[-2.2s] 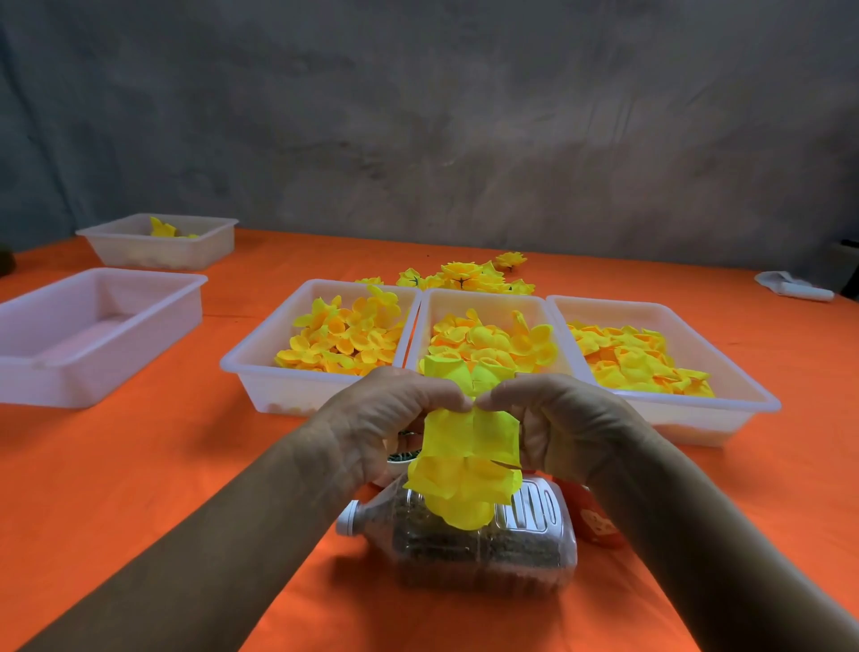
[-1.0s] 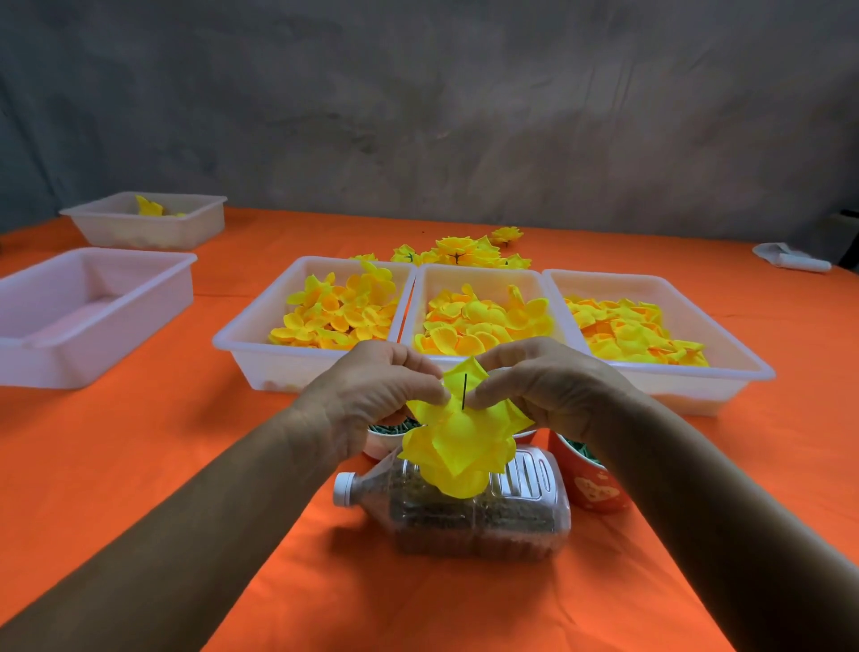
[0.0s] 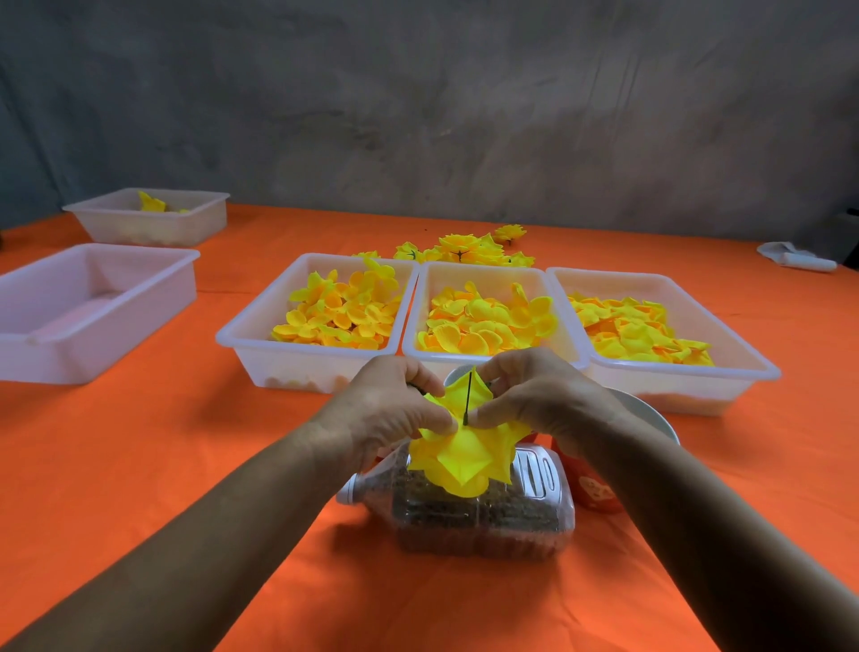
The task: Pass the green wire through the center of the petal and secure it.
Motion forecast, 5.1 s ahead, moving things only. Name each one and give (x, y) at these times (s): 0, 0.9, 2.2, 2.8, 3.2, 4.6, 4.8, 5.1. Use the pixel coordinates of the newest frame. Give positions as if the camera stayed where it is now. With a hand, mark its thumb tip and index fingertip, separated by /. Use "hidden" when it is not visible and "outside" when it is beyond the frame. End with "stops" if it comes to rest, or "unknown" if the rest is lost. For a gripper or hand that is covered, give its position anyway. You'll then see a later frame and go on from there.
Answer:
yellow four-lobed fabric petal: hidden hidden hidden hidden hidden (621, 294) (589, 299) (534, 332)
left hand: (458, 429)/(451, 393) (465, 422)/(473, 410) (476, 433)/(461, 424) (478, 429)/(463, 421) (478, 430)/(465, 420) (481, 430)/(466, 424) (482, 428)/(465, 423) (475, 433)/(469, 421)
right hand: (455, 421)/(465, 383) (480, 417)/(475, 389) (583, 340)/(578, 329) (612, 343)/(630, 355) (619, 344)/(631, 364) (619, 286)/(621, 279) (586, 291)/(584, 285) (527, 331)/(526, 315)

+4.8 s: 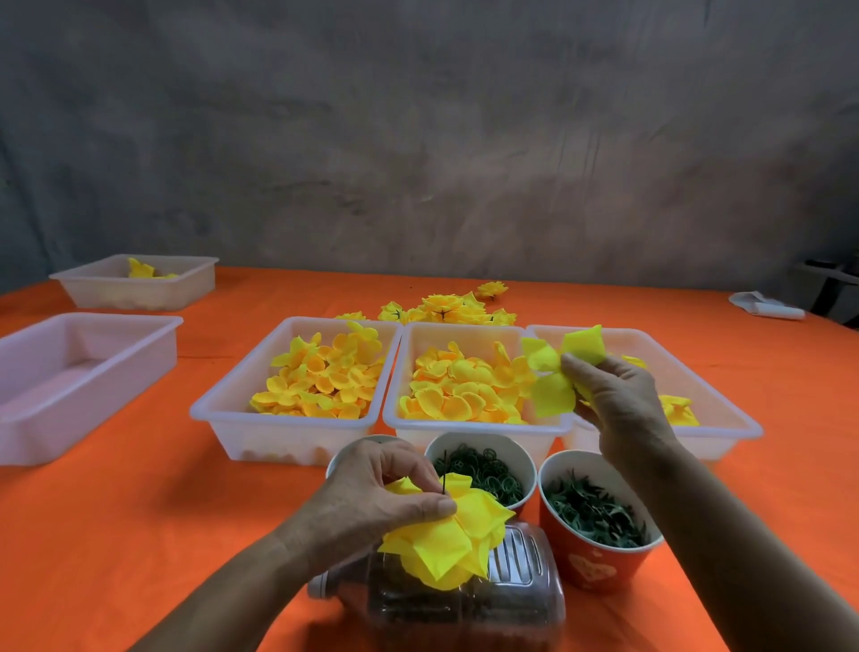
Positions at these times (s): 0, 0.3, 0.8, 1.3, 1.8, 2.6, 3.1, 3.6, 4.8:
yellow four-lobed fabric petal: (564, 366) (511, 401) (502, 409) (497, 418) (478, 403) (470, 391) (459, 404) (455, 423) (447, 438)
left hand: (460, 510)/(443, 504) (453, 516)/(446, 502) (453, 511)/(453, 496) (441, 462)/(432, 454) (468, 404)/(464, 393) (454, 379)/(456, 389) (456, 402)/(455, 395) (460, 420)/(448, 415) (454, 442)/(430, 429)
right hand: (560, 357)/(558, 352) (504, 401)/(502, 384) (494, 412)/(490, 390) (493, 427)/(483, 401) (480, 409)/(470, 384) (480, 396)/(458, 375) (468, 415)/(449, 387) (465, 440)/(445, 409) (447, 448)/(444, 431)

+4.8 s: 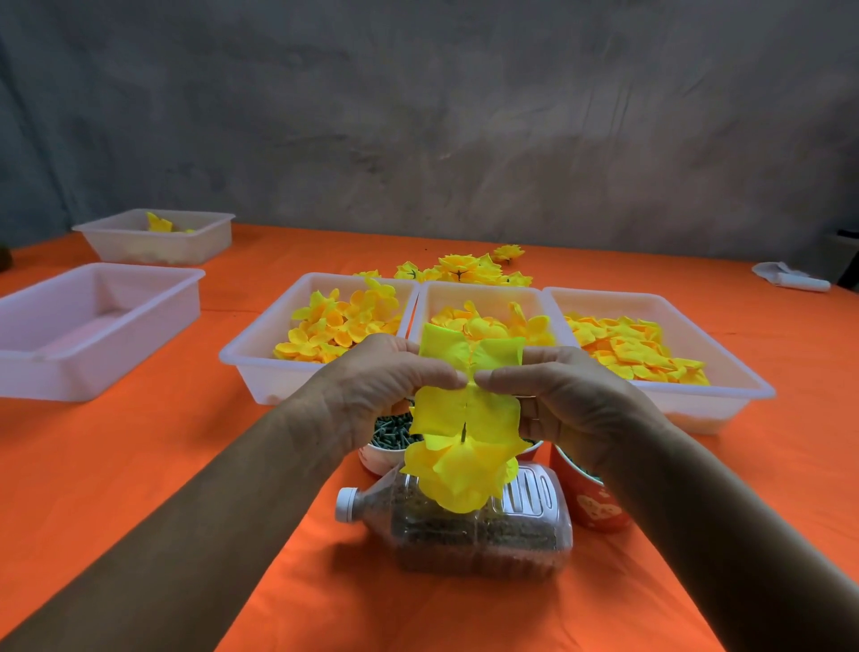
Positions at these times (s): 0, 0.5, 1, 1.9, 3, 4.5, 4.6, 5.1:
yellow four-lobed fabric petal: (470, 380) (471, 386) (470, 388) (469, 390) (470, 392) (470, 388) (468, 386) (467, 405)
left hand: (477, 382)/(451, 375) (473, 379)/(452, 380) (483, 388)/(454, 383) (482, 382)/(458, 379) (477, 387)/(463, 377) (470, 385)/(453, 386) (459, 381)/(449, 388) (464, 390)/(446, 403)
right hand: (470, 387)/(467, 374) (469, 392)/(470, 379) (468, 399)/(468, 384) (470, 401)/(474, 377) (471, 403)/(477, 376) (473, 392)/(466, 369) (474, 394)/(466, 371) (481, 409)/(471, 371)

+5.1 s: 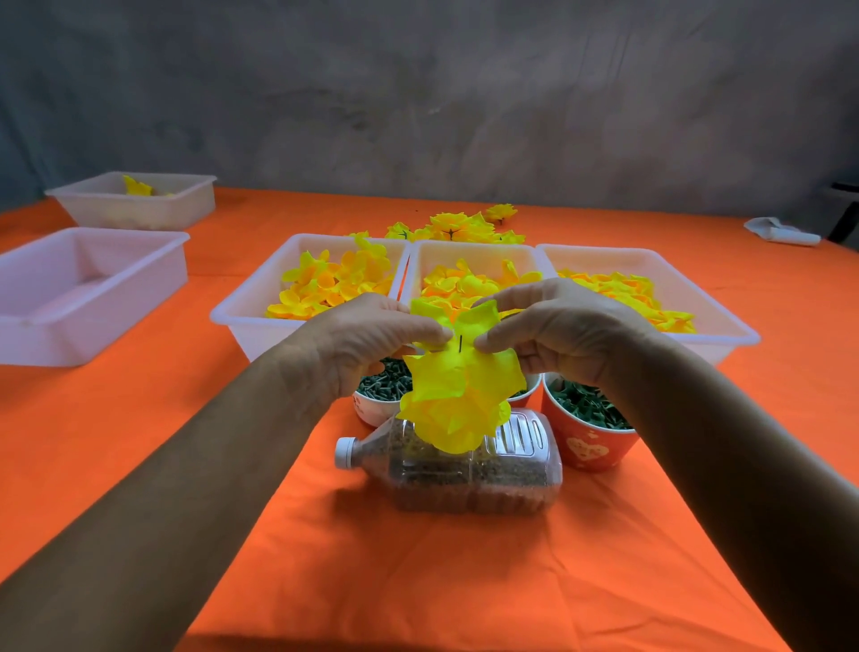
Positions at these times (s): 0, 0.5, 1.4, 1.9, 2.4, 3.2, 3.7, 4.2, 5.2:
yellow four-lobed fabric petal: (460, 351) (461, 361) (459, 368) (458, 374) (457, 380) (456, 390) (457, 390) (458, 389) (457, 400)
left hand: (456, 337)/(440, 349) (459, 350)/(432, 344) (453, 362)/(430, 361) (453, 366)/(436, 368) (449, 368)/(431, 376) (451, 386)/(425, 394) (447, 390)/(429, 354) (458, 382)/(455, 354) (468, 389)/(460, 386)
right hand: (474, 354)/(463, 319) (469, 355)/(459, 318) (469, 355)/(457, 321) (461, 364)/(455, 334) (459, 374)/(453, 344) (457, 389)/(450, 355) (455, 383)/(462, 350) (457, 376)/(455, 373) (456, 393)/(448, 380)

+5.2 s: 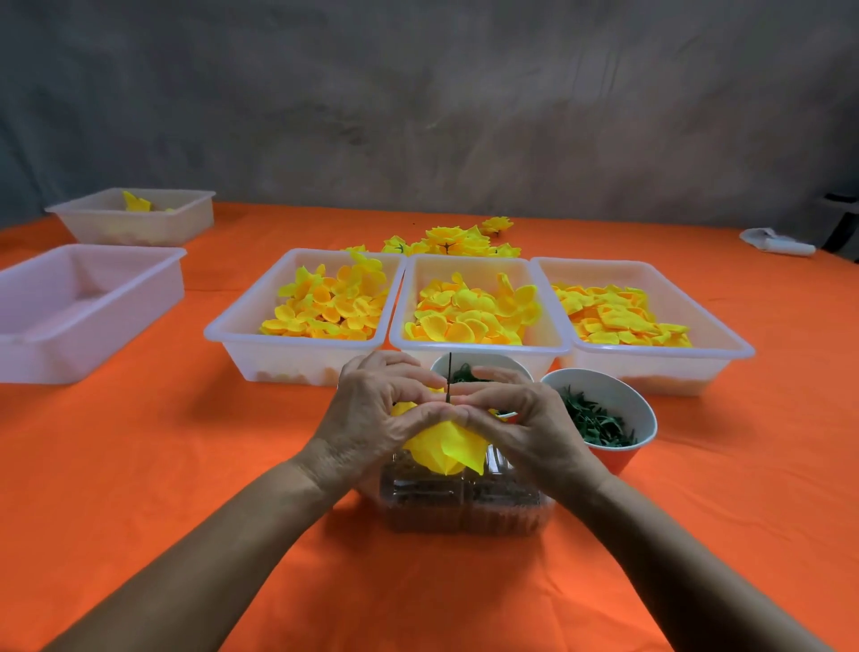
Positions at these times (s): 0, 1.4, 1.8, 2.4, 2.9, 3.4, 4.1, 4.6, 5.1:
green star-shaped plastic calyx: hidden hidden hidden (578, 391) (586, 383) (584, 351) (451, 363) stops
right hand: (447, 413)/(439, 399) (597, 400)/(591, 400) (586, 402)/(582, 391) (587, 392)/(580, 388) (588, 387)/(594, 379) (582, 352)/(584, 343) (453, 361)/(450, 358) (451, 362)/(445, 352) (458, 362)/(448, 351)

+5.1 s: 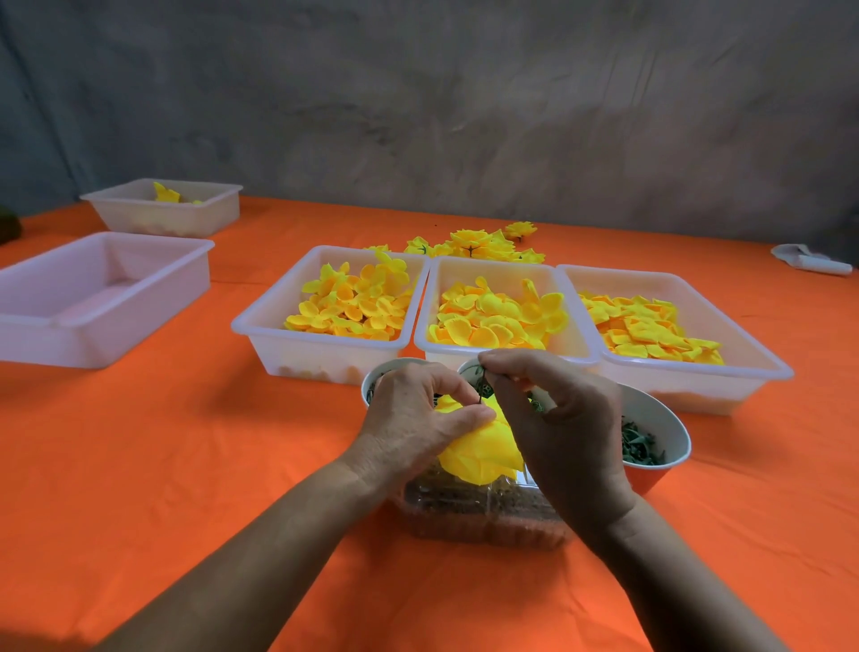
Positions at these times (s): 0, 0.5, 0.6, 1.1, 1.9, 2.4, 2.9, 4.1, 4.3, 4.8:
green star-shaped plastic calyx: (482, 375) (480, 394) (479, 395) (473, 406) (480, 404) (478, 406) (482, 410) stops
left hand: (492, 411)/(483, 407) (494, 405)/(484, 404) (492, 403)/(486, 400) (468, 411)/(471, 401) (481, 401)/(484, 392) (477, 406)/(480, 403) (476, 402)/(484, 389) (473, 417)/(478, 397) (476, 418)/(478, 399) (482, 421)/(478, 418)
right hand: (493, 369)/(484, 358) (493, 385)/(479, 388) (490, 387)/(476, 388) (482, 410)/(472, 403) (476, 404)/(474, 395) (471, 403)/(475, 400) (487, 399)/(482, 394) (471, 411)/(471, 410) (469, 412)/(472, 409) (472, 412)/(480, 418)

